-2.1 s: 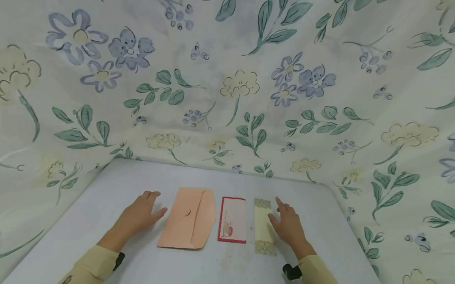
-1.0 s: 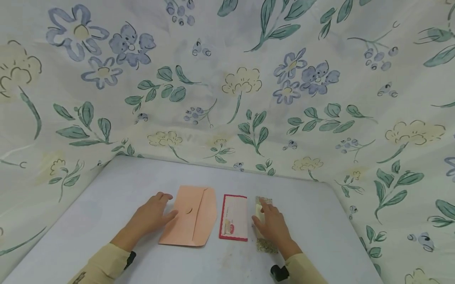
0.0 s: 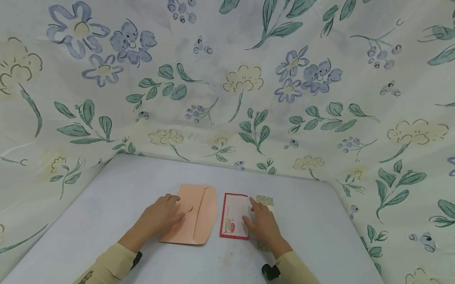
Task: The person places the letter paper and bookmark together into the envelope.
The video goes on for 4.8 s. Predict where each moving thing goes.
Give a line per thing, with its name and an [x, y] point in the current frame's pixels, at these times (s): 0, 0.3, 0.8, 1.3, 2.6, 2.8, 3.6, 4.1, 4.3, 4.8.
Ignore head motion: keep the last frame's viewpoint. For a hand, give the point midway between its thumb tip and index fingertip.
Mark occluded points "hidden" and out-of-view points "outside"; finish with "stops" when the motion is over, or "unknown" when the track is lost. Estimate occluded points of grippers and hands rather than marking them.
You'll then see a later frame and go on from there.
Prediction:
left hand: [171, 206] [174, 207] [177, 207] [180, 207] [184, 211] [183, 210] [184, 207] [184, 207] [185, 207] [188, 209]
right hand: [234, 207] [231, 208] [226, 208] [223, 208] [215, 208] [214, 208] [208, 207] [205, 207] [204, 207] [202, 210]

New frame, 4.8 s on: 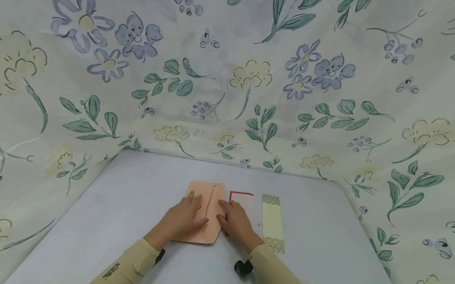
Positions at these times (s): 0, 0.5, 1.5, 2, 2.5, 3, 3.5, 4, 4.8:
left hand: [194, 207] [201, 213] [198, 210] stops
right hand: [207, 208] [208, 207] [209, 205] [208, 206] [210, 205] [211, 205] [219, 200] [229, 200] [237, 201]

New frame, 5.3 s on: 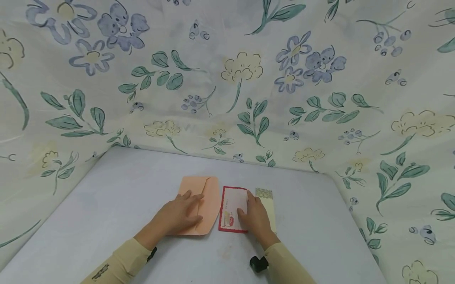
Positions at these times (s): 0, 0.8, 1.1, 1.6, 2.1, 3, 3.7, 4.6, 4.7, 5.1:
red-bordered letter paper: [233, 209] [234, 209] [234, 209] [234, 209] [235, 209] [237, 203] [235, 200] [229, 200] [227, 201] [224, 202]
right hand: [231, 199] [230, 201] [229, 202] [229, 203] [233, 202] [234, 195] [233, 193] [227, 192] [225, 193] [222, 194]

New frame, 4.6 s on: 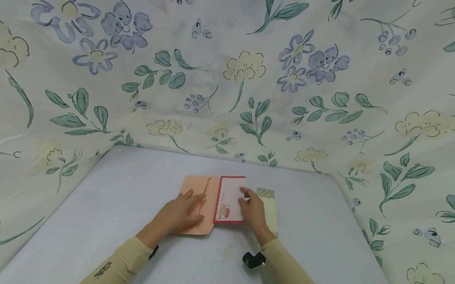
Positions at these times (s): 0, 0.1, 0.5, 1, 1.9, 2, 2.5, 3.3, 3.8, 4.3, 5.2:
red-bordered letter paper: [230, 200] [229, 200] [225, 201] [219, 202] [214, 205] [215, 205] [210, 206] [209, 205] [207, 203] stops
right hand: [228, 192] [227, 192] [223, 194] [218, 195] [213, 197] [213, 198] [207, 199] [203, 198] [203, 197] [197, 199] [199, 197]

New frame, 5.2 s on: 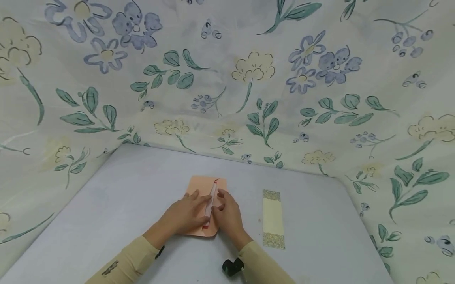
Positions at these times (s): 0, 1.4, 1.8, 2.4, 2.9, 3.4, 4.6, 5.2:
right hand: [205, 197] [222, 197] [228, 196] [234, 198] [239, 199] [243, 201] [259, 202] [263, 207]

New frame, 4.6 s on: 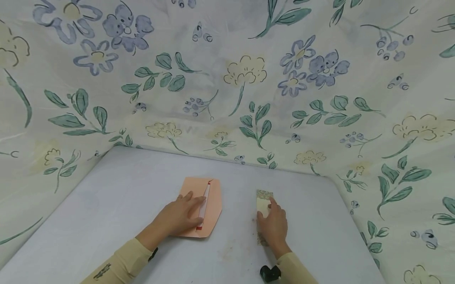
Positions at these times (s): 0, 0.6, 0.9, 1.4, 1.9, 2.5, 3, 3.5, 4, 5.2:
cream bookmark with patterned ends: [266, 217] [267, 218] [267, 218] [267, 219] [265, 218] [262, 214] [257, 212] [250, 210] [246, 210] [235, 206]
right hand: [253, 203] [256, 207] [258, 207] [255, 208] [260, 207] [258, 203] [253, 201] [247, 198] [242, 198] [232, 194]

